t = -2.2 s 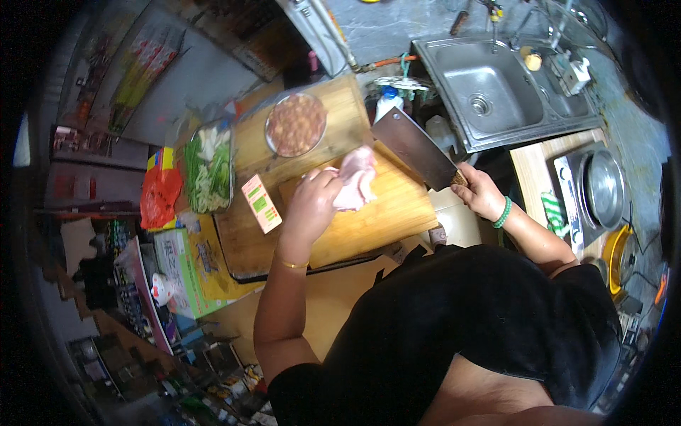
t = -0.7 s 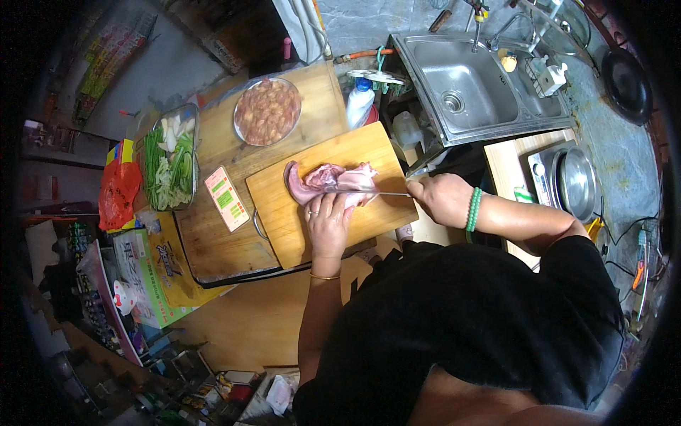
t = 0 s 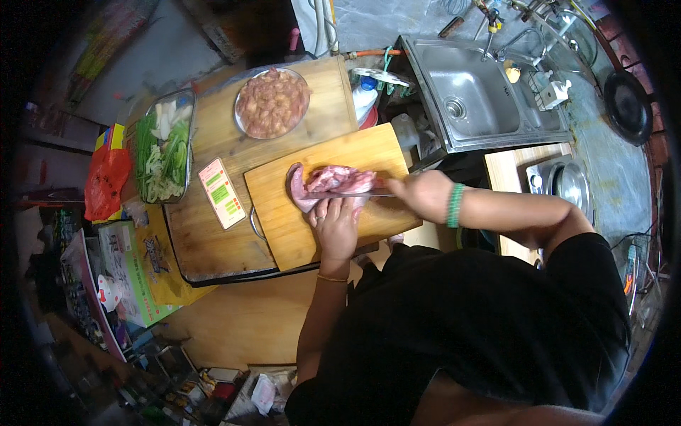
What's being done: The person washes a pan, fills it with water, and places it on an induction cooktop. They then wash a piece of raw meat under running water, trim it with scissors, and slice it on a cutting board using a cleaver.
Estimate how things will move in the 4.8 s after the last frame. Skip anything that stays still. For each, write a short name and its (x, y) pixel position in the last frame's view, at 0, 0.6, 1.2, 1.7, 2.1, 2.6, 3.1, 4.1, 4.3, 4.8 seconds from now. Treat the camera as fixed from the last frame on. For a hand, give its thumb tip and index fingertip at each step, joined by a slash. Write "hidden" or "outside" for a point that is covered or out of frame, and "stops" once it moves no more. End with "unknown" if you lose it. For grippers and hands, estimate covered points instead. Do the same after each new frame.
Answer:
steel cleaver: (349, 195) (328, 193) (312, 189) (312, 180) (342, 198) (333, 195) (300, 193) (319, 199) (371, 207) (361, 199)
long pink strip of raw pork: (322, 197) (307, 202) (303, 202) (307, 204) (312, 204) (310, 206) (299, 207) (307, 210) (308, 211) (313, 220)
left hand: (356, 211)/(349, 194) (349, 213)/(341, 197) (354, 210)/(349, 200) (348, 221)/(348, 207) (347, 223)/(344, 207) (350, 216)/(348, 206) (351, 217)/(350, 208) (350, 223)/(350, 211) (350, 220)/(350, 209) (334, 245)/(336, 235)
right hand: (402, 196)/(394, 184) (387, 192)/(376, 179) (364, 193)/(350, 176) (370, 196)/(365, 178) (396, 208)/(387, 192) (381, 208)/(372, 189) (341, 201)/(329, 179) (370, 209)/(365, 197) (413, 221)/(410, 206) (407, 206)/(393, 190)

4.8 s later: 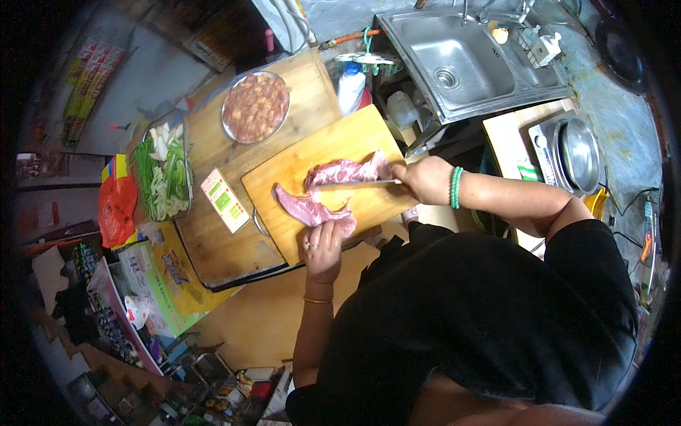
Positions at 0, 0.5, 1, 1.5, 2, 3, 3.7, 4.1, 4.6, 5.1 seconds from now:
steel cleaver: (356, 184) (337, 197) (373, 197) (341, 121) (360, 122) (359, 164) (472, 117) (469, 108) (453, 98) (324, 134)
long pink strip of raw pork: (312, 212) (316, 210) (309, 229) (263, 197) (274, 194) (274, 194) (274, 194) (274, 194) (274, 194) (264, 198)
left hand: (337, 233)/(338, 223) (326, 223)/(326, 210) (320, 238)/(319, 231) (262, 196)/(258, 186) (316, 191)/(311, 189) (314, 208)/(304, 198) (384, 129)/(386, 119) (382, 133)/(384, 128) (313, 140)/(299, 136) (262, 203)/(257, 180)
right hand: (403, 185)/(387, 171) (383, 202)/(371, 187) (430, 203)/(421, 193) (384, 128)/(370, 115) (408, 146)/(398, 127) (415, 188)/(407, 169) (501, 155)/(502, 140) (503, 140)/(502, 127) (491, 130)/(485, 110) (371, 128)/(353, 123)

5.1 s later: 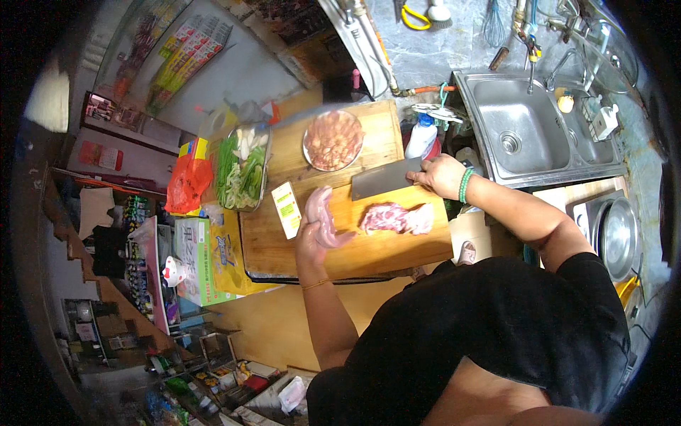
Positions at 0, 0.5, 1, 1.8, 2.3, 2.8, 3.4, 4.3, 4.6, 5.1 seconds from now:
long pink strip of raw pork: (322, 218) (350, 204) (477, 207) (586, 223) (586, 196) (592, 192) (581, 182) (587, 183) (586, 185) (575, 167)
left hand: (320, 222)/(321, 201) (348, 224)/(343, 188) (460, 221)/(471, 188) (576, 230)/(572, 229) (565, 195)/(567, 195) (572, 192)/(580, 185) (586, 173)/(588, 170) (582, 163)/(588, 159) (581, 166)/(583, 162) (578, 166)/(577, 162)
right hand: (426, 183)/(412, 175) (395, 199)/(388, 185) (499, 202)/(489, 195) (596, 224)/(599, 212) (607, 200)/(609, 193) (614, 191)/(614, 183) (579, 188)/(577, 171) (589, 172)/(574, 156) (592, 170)/(575, 159) (572, 172)/(575, 163)

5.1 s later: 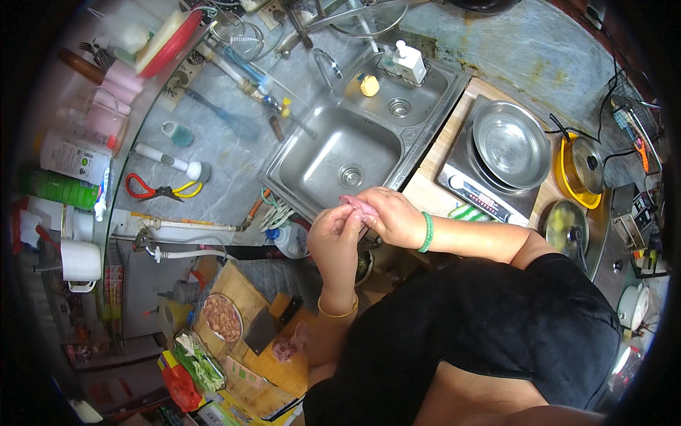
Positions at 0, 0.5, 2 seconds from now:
long pink strip of raw pork: (360, 210) (357, 213) (497, 127)
left hand: (357, 213)/(353, 208) (349, 215)/(350, 214) (366, 225)/(366, 225)
right hand: (359, 220)/(358, 205) (358, 219)/(354, 210) (494, 113)/(489, 114)

